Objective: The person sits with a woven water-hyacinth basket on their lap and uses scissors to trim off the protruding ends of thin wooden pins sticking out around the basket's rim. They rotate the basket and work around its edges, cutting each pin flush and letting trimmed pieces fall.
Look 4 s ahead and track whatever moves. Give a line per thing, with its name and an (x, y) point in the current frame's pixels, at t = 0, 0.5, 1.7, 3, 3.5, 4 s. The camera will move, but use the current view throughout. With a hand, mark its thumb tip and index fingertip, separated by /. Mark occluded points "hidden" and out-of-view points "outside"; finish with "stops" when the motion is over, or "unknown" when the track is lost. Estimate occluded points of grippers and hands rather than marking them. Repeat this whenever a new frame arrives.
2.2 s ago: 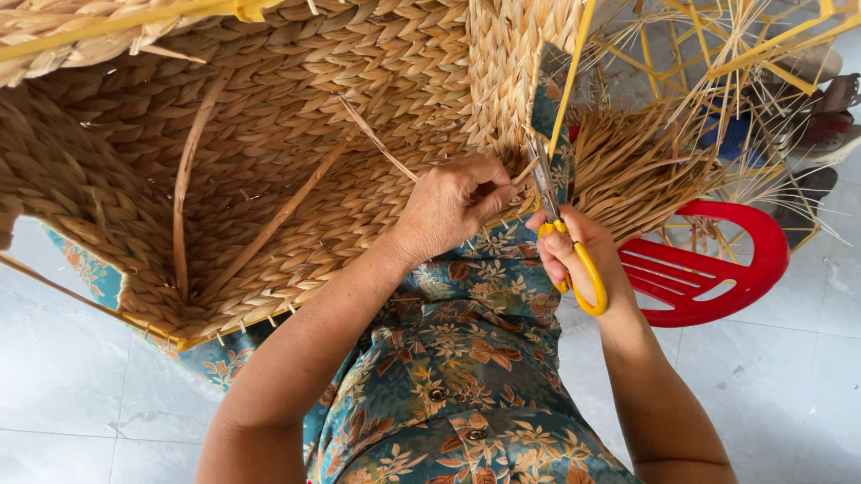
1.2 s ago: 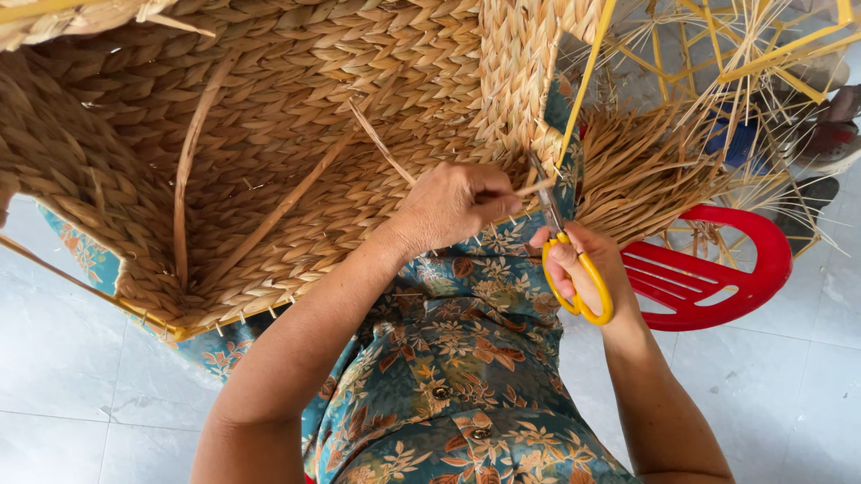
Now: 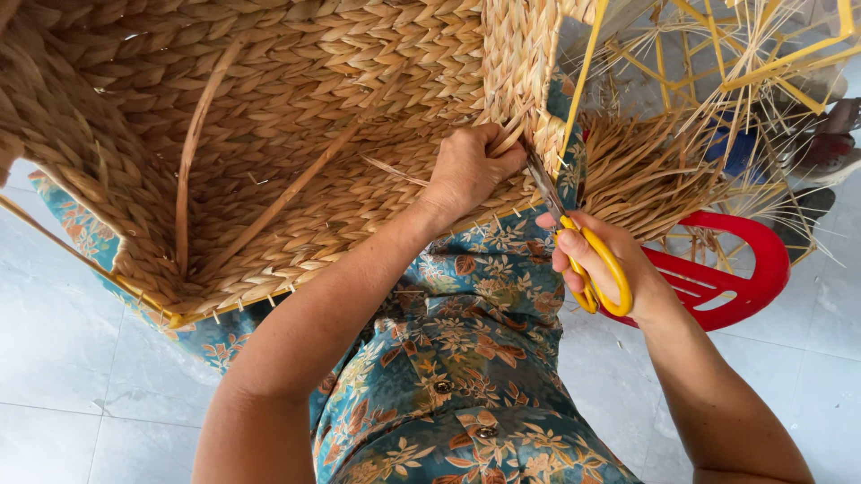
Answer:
yellow-handled scissors: (568, 226) (588, 242) (579, 228) (554, 182) (548, 208) (511, 195)
bunch of water-hyacinth strand ends: (500, 142) (502, 165) (459, 104) (433, 73) (449, 96) (461, 114)
left hand: (521, 153)/(508, 150) (511, 185)/(499, 167) (480, 115)/(477, 109) (443, 89)/(445, 86) (455, 138)/(450, 125) (466, 132)/(446, 125)
right hand: (564, 235)/(545, 227) (569, 278)/(584, 219) (584, 263)/(578, 207) (570, 206)/(556, 157) (553, 254)/(545, 182) (506, 221)/(513, 170)

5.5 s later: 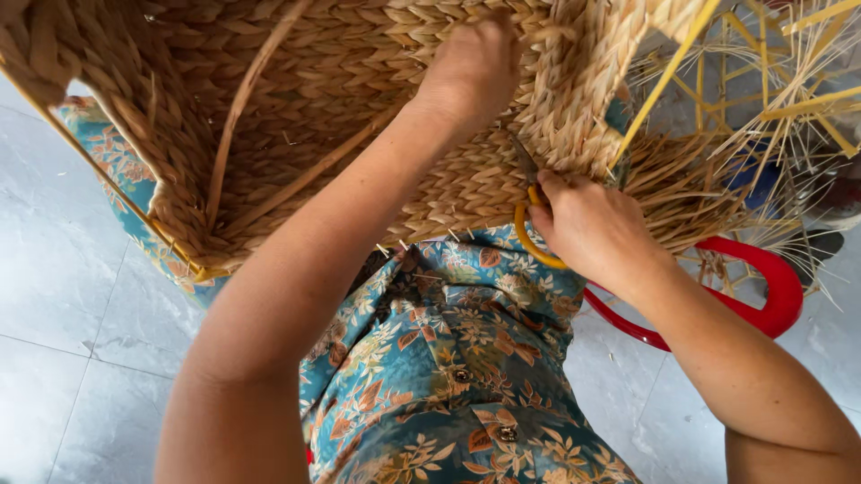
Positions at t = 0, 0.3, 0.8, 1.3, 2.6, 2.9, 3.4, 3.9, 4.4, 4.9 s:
woven water-hyacinth basket: (343, 97) (350, 100) (349, 100) (352, 100) (353, 101) (353, 99) (351, 99) (354, 103) (362, 107) (381, 110)
yellow-handled scissors: (537, 196) (535, 196) (553, 192) (516, 164) (579, 223) (545, 218) (533, 214) (608, 212) (589, 232) (590, 235)
bunch of water-hyacinth strand ends: hidden (510, 103) (500, 109) (495, 103) (514, 144) (501, 129) (504, 128) (488, 57) (543, 153) (356, 98)
left hand: (504, 56)/(492, 46) (489, 98)/(488, 92) (478, 101)/(478, 91) (477, 98)/(471, 82) (496, 169)/(497, 157) (482, 157)/(479, 147) (484, 157)/(482, 148) (497, 73)/(487, 88) (527, 169)/(547, 148) (348, 130)/(341, 112)
right hand: (535, 211)/(546, 184) (535, 212)/(546, 172) (551, 230)/(564, 165) (506, 189)/(528, 147) (575, 270)/(576, 201) (555, 262)/(541, 192) (536, 245)/(522, 186) (608, 236)/(599, 187) (596, 256)/(596, 210) (597, 256)/(596, 208)

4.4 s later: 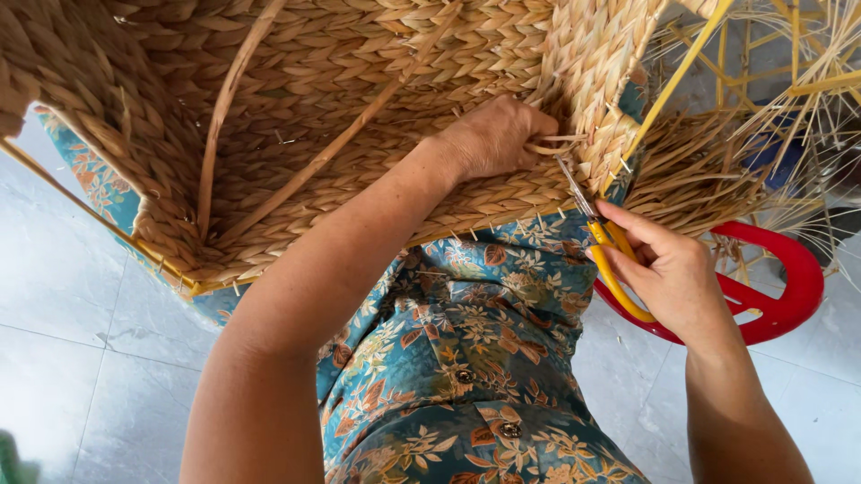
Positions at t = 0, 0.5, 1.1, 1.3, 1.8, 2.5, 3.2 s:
woven water-hyacinth basket: (357, 101) (376, 103) (372, 104) (374, 102) (371, 103) (370, 85) (376, 74)
yellow-handled scissors: (597, 229) (598, 231) (495, 213) (476, 206) (459, 213) (466, 215) (464, 166)
bunch of water-hyacinth strand ends: (549, 144) (348, 95) (378, 177) (387, 180) (390, 185) (311, 143) (275, 138)
left hand: (532, 161)/(553, 139) (341, 130)/(334, 110) (359, 198)/(348, 181) (359, 199)/(349, 179) (360, 194)/(350, 183) (286, 161)/(266, 137) (280, 171)/(248, 171)
right hand: (604, 254)/(605, 205) (605, 253)/(605, 204) (519, 245)/(481, 186) (495, 233)/(457, 182) (475, 238)/(441, 190) (473, 252)/(442, 192) (489, 203)/(449, 151)

